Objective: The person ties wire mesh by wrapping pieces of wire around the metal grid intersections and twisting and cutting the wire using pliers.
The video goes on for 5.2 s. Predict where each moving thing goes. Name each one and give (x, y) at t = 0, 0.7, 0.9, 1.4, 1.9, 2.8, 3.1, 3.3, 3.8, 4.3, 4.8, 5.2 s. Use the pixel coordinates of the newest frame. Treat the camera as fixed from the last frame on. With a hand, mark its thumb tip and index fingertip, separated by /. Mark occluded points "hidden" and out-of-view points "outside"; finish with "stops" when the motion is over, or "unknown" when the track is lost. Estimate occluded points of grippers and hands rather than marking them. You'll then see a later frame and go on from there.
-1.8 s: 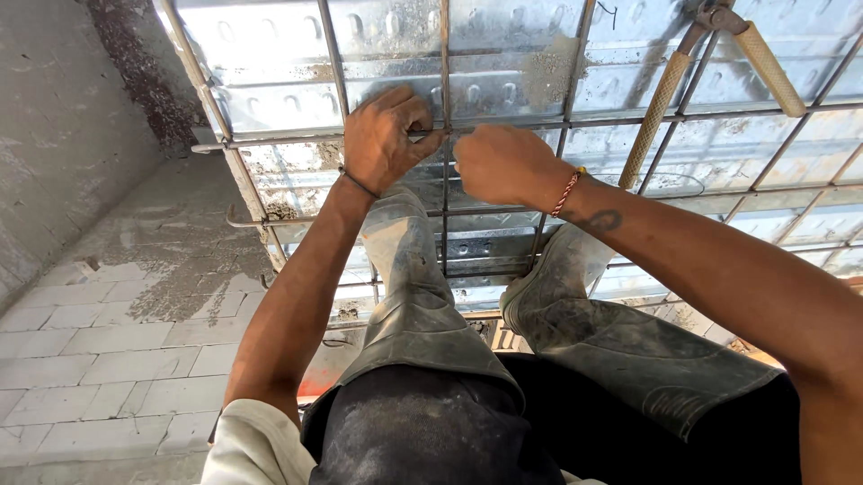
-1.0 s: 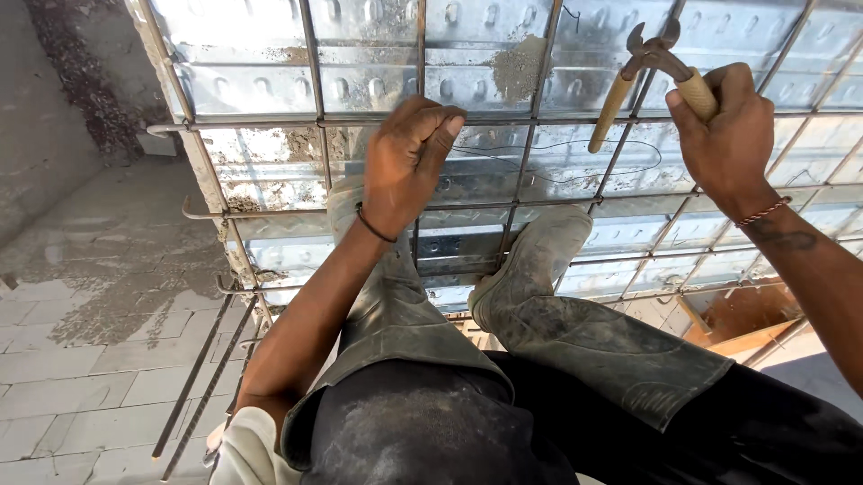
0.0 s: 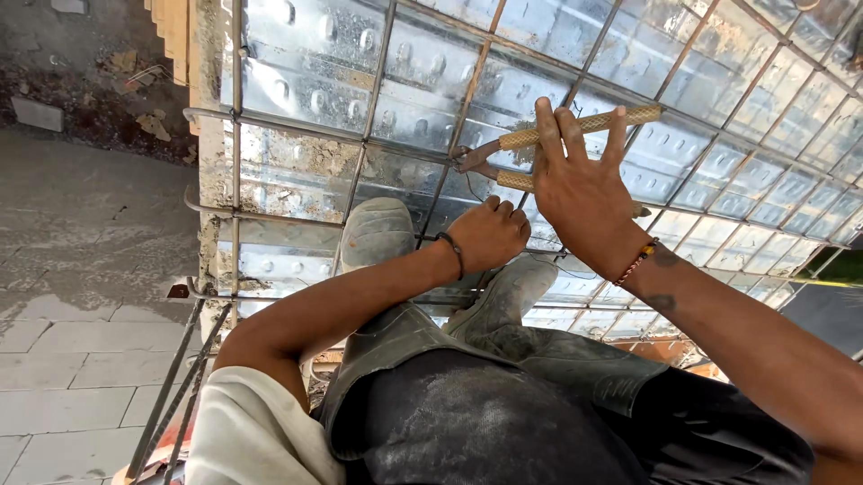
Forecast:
pliers with yellowish handles: (533, 156) (527, 214) (532, 191) (543, 190) (568, 193) (578, 188) (575, 205) (575, 193) (653, 123) (590, 180) stops
thin piece of tie wire: (483, 199) (529, 227) (545, 236) (565, 249) (586, 261) (597, 214) (602, 193) (606, 177) (620, 149) (584, 104) (596, 133) (493, 59)
left hand: (509, 236)/(506, 227) (518, 215)/(515, 197) (526, 202)/(531, 153) (526, 191)/(539, 132) (574, 200)/(575, 140) (564, 209)/(605, 128) (560, 173)/(608, 114) (477, 120)/(479, 59) (624, 148)/(604, 150) (564, 173)/(549, 164) (597, 135)/(590, 104) (457, 39)/(466, 59)
right hand: (553, 175)/(550, 151) (517, 233)/(526, 209) (556, 226)/(552, 169) (536, 244)/(577, 212) (563, 226)/(602, 197) (565, 231)/(598, 222) (610, 242)/(603, 255) (630, 274)/(585, 258) (664, 210)/(664, 166) (641, 198)/(649, 152) (617, 122)/(606, 138) (519, 87)/(524, 86)

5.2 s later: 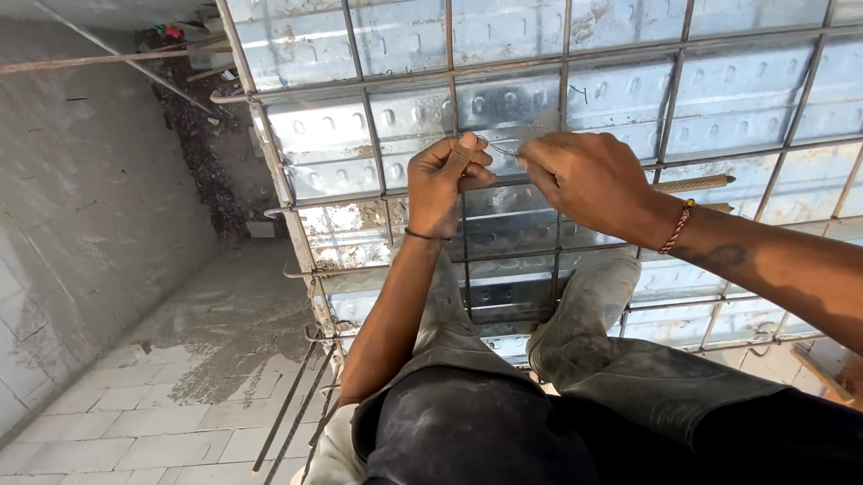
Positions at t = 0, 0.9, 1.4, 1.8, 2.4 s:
pliers with yellowish handles: (663, 197) (663, 197) (663, 197) (663, 197) (629, 215)
thin piece of tie wire: (500, 147) (405, 111) (387, 83) (403, 118) (408, 178)
left hand: (469, 138)/(482, 148) (397, 111)/(399, 91) (429, 111)/(391, 95) (413, 83)/(374, 53) (371, 117)/(368, 79)
right hand: (524, 168)/(531, 163) (406, 121)/(408, 130) (386, 63)/(400, 56) (411, 151)/(423, 161) (664, 234)/(638, 194)

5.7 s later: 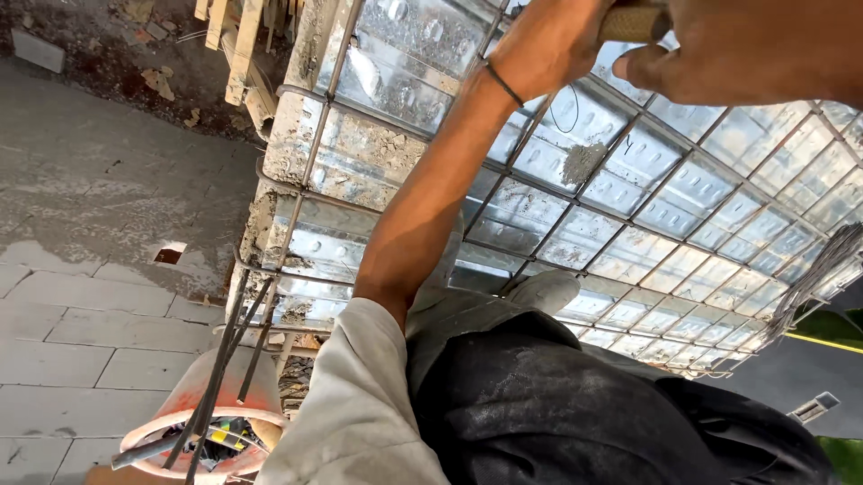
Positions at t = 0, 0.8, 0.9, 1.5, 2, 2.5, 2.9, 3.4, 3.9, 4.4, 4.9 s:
pliers with yellowish handles: (627, 23) (714, 170) (736, 167) (651, 214) (654, 217) stops
thin piece of tie wire: (564, 110) (632, 71) (643, 65) (724, 18) outside (715, 56) (603, 12) outside outside outside (529, 2)
left hand: (598, 24)/outside (646, 129)/(645, 38) (654, 127)/(665, 102) outside outside outside/(671, 7) outside outside outside (551, 15)/outside outside
right hand: (621, 90)/(624, 44) (667, 258)/(618, 211) (675, 255)/(624, 206) (648, 250)/(638, 218) outside/(847, 39) (693, 164)/(695, 106) (617, 63)/(605, 44) (575, 38)/(579, 30) (541, 20)/(542, 36) outside/(516, 9) outside

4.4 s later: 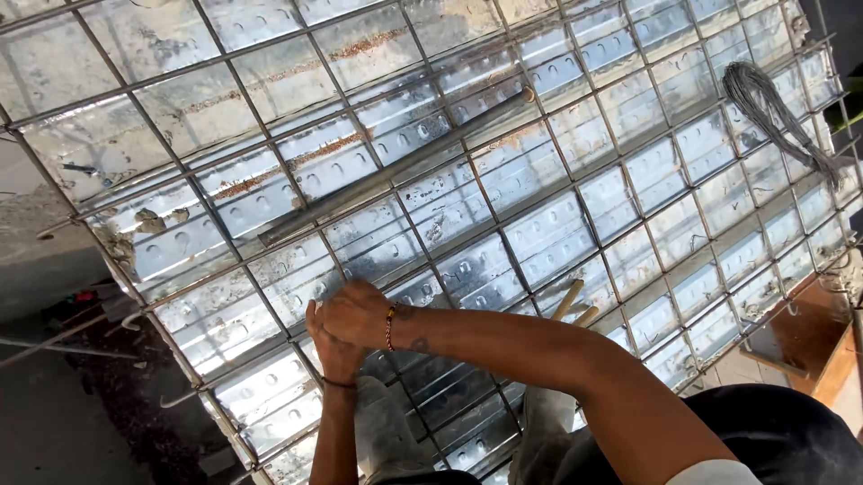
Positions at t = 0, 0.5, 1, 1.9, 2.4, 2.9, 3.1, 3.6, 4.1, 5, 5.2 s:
pliers with yellowish handles: (572, 313) (572, 313) (572, 313) (529, 350) (571, 366) (577, 371) (573, 371) (488, 361) (477, 364) (469, 366) (469, 368)
thin piece of tie wire: (348, 327) (346, 335) (343, 343) (333, 340) (380, 338) (394, 353) (411, 367) (425, 372) (434, 377) stops
left hand: (367, 317)/(354, 304) (343, 322)/(317, 303) (344, 329)/(343, 324) (353, 335)/(337, 330) (392, 351)/(384, 336) (421, 369)/(415, 358) (465, 390)/(462, 387) (465, 369)/(487, 375) (447, 370)/(469, 380) (446, 368)/(468, 369) (469, 383)/(489, 392)
right hand: (343, 325)/(353, 323) (304, 350)/(312, 356) (349, 368)/(364, 364) (528, 329)/(515, 319) (581, 366)/(565, 348) (583, 379)/(583, 370) (586, 395)/(574, 372) (483, 360)/(500, 341) (473, 362)/(490, 344) (491, 425)/(476, 353) (516, 400)/(487, 360)

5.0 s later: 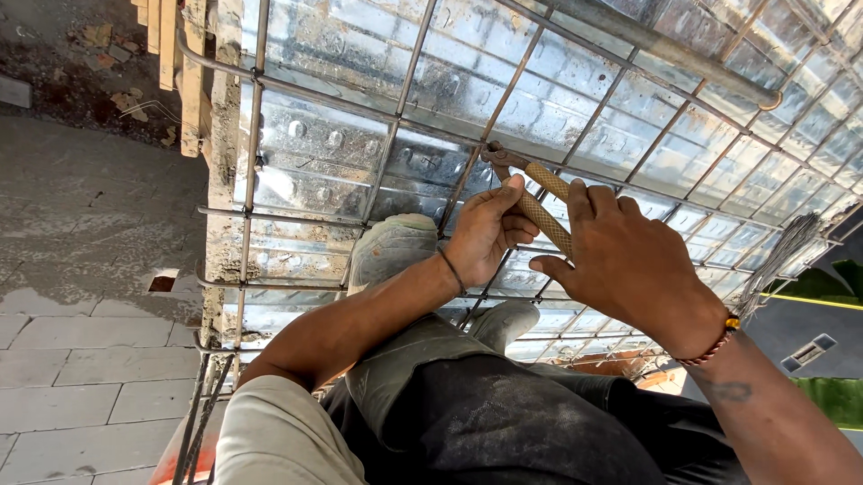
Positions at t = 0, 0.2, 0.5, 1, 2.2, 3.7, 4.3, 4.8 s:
pliers with yellowish handles: (542, 199) (534, 202) (545, 233) (555, 219) (520, 200) (608, 221) (646, 242) (646, 242)
thin piece of tie wire: (489, 185) (488, 187) hidden hidden hidden hidden hidden (618, 159)
left hand: (513, 183)/(529, 203) (525, 213)/(526, 238) (562, 233)/(603, 215) (569, 228)/(600, 194) (541, 233)/(594, 215) outside (474, 86)/(459, 48) (620, 184)/(628, 176)
right hand: (537, 262)/(581, 190) (567, 261)/(579, 207) (549, 268)/(559, 264) (554, 270)/(575, 277) (520, 270)/(531, 239) (592, 274)/(581, 266) (586, 284)/(595, 273) (636, 145)/(600, 140)

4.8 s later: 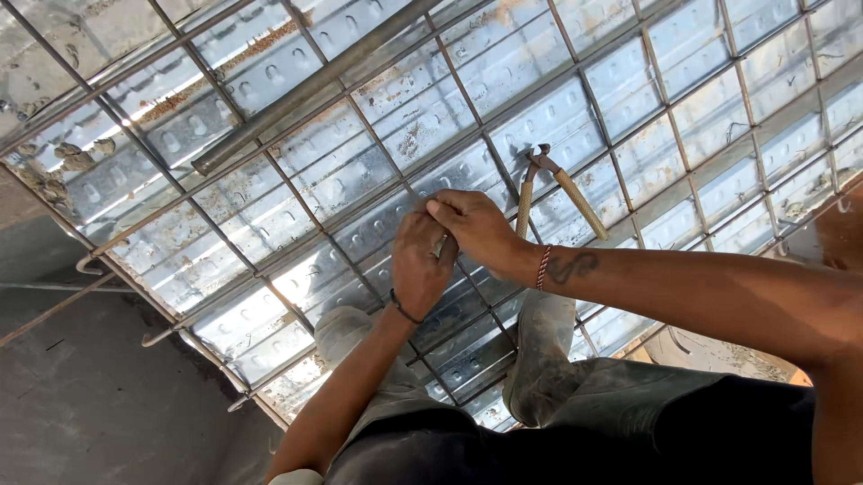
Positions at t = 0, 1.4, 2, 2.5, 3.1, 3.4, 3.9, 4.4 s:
pliers with yellowish handles: (549, 191) (549, 191) (549, 191) (549, 191) (549, 191) (549, 191) (548, 208) (490, 257)
thin piece of tie wire: (434, 222) (490, 179) (423, 187) (426, 198) (438, 185) (446, 207) (447, 228) (447, 249)
left hand: (454, 235)/(452, 226) (453, 183)/(450, 162) (399, 181)/(396, 179) (417, 208)/(416, 177) (435, 184)/(432, 178) (449, 203)/(433, 175) (397, 218)/(397, 222) (471, 267)/(479, 276)
right hand: (429, 208)/(420, 217) (523, 180)/(534, 186) (449, 193)/(456, 196) (432, 206)/(430, 222) (439, 195)/(441, 194) (449, 215)/(468, 226) (551, 208)/(571, 194) (483, 249)/(494, 236)

